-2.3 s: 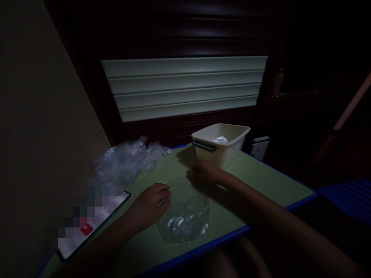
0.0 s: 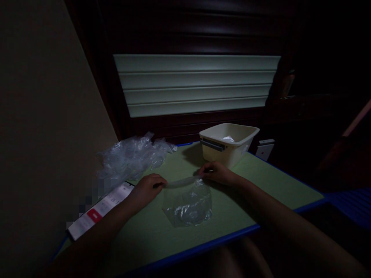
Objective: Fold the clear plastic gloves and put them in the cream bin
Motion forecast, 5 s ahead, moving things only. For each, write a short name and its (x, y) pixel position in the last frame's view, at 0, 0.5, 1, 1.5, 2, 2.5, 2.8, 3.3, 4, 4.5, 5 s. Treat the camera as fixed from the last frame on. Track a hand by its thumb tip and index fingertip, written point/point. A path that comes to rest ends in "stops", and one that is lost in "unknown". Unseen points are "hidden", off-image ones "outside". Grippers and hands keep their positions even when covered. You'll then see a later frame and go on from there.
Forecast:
clear plastic glove: (187, 202) (188, 202) (184, 206) (189, 199) (190, 196) (187, 195) (187, 195) (186, 197) (186, 199) (183, 199) (180, 197)
left hand: (163, 185)/(168, 187) (162, 189)/(168, 194) (162, 190)/(170, 195) (162, 189)/(169, 194) (164, 186)/(170, 186) (168, 187)/(169, 188) (168, 190)/(169, 187) (163, 191)/(167, 192) (159, 191)/(164, 199) (161, 189)/(168, 195) (159, 192)/(169, 198)
right hand: (200, 176)/(199, 178) (210, 179)/(200, 184) unknown

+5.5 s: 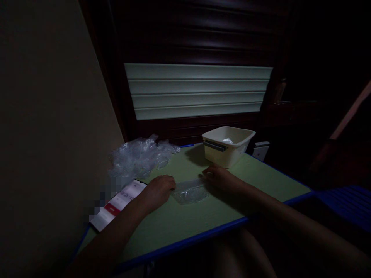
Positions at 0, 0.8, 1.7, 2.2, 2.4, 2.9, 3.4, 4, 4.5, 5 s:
clear plastic glove: (190, 191) (191, 187) (187, 191) (189, 190) (197, 185) (194, 188) (190, 185) (192, 188) (191, 185) (191, 182)
left hand: (169, 188)/(175, 193) (177, 188)/(177, 186) (174, 192)/(179, 196) (172, 198)/(180, 204) (174, 198)/(178, 206) (171, 198)/(179, 204) (175, 200)/(192, 199) (179, 195)/(191, 195) (184, 194)/(192, 193) (189, 194)/(193, 195)
right hand: (206, 179)/(202, 176) (201, 183)/(200, 169) (200, 202)/(193, 202) (197, 195)/(196, 197) (181, 205)/(178, 190) (210, 198)/(206, 183) (199, 196)/(193, 196) (200, 196)/(193, 196) (201, 193)/(193, 194) (200, 196)/(194, 192)

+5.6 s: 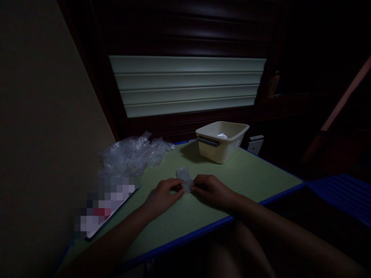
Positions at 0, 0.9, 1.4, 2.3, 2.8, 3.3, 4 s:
clear plastic glove: (185, 180) (185, 180) (185, 179) (185, 178) (187, 181) (186, 186) (185, 190)
right hand: (193, 189)/(194, 193) (193, 190)/(190, 190) (193, 191)/(188, 191) (190, 187)/(189, 189) (191, 186)/(188, 186) (193, 182)/(189, 178) (190, 187)/(187, 185)

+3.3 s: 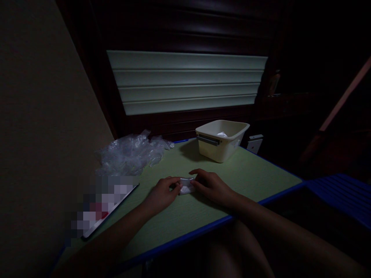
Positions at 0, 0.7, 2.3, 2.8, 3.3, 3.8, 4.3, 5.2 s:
clear plastic glove: (185, 185) (184, 189) (187, 185) (184, 180) (181, 165) (196, 147) (221, 133) (223, 135)
left hand: (180, 185)/(185, 182) (180, 187)/(179, 188) (188, 183)/(187, 186) (183, 179)/(183, 181) (181, 165)/(180, 167) (185, 169)/(184, 178) (185, 177)/(183, 186) (186, 178)/(185, 186)
right hand: (192, 181)/(188, 177) (190, 186)/(186, 184) (190, 182)/(193, 183) (196, 162)/(194, 170) (183, 162)/(183, 166) (198, 149)/(197, 151) (218, 130)/(217, 130) (221, 130)/(221, 131)

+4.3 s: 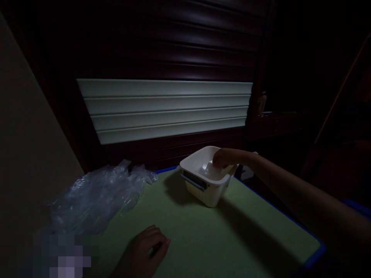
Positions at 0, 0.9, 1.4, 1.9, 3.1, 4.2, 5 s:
clear plastic glove: hidden hidden hidden hidden (132, 196) (165, 229) (173, 237)
right hand: (209, 162)/(208, 161) (212, 160)/(212, 160) (211, 166)/(211, 164) (202, 157)/(202, 154) (135, 202)/(134, 194) (174, 212)/(177, 225) (183, 231)/(182, 233)

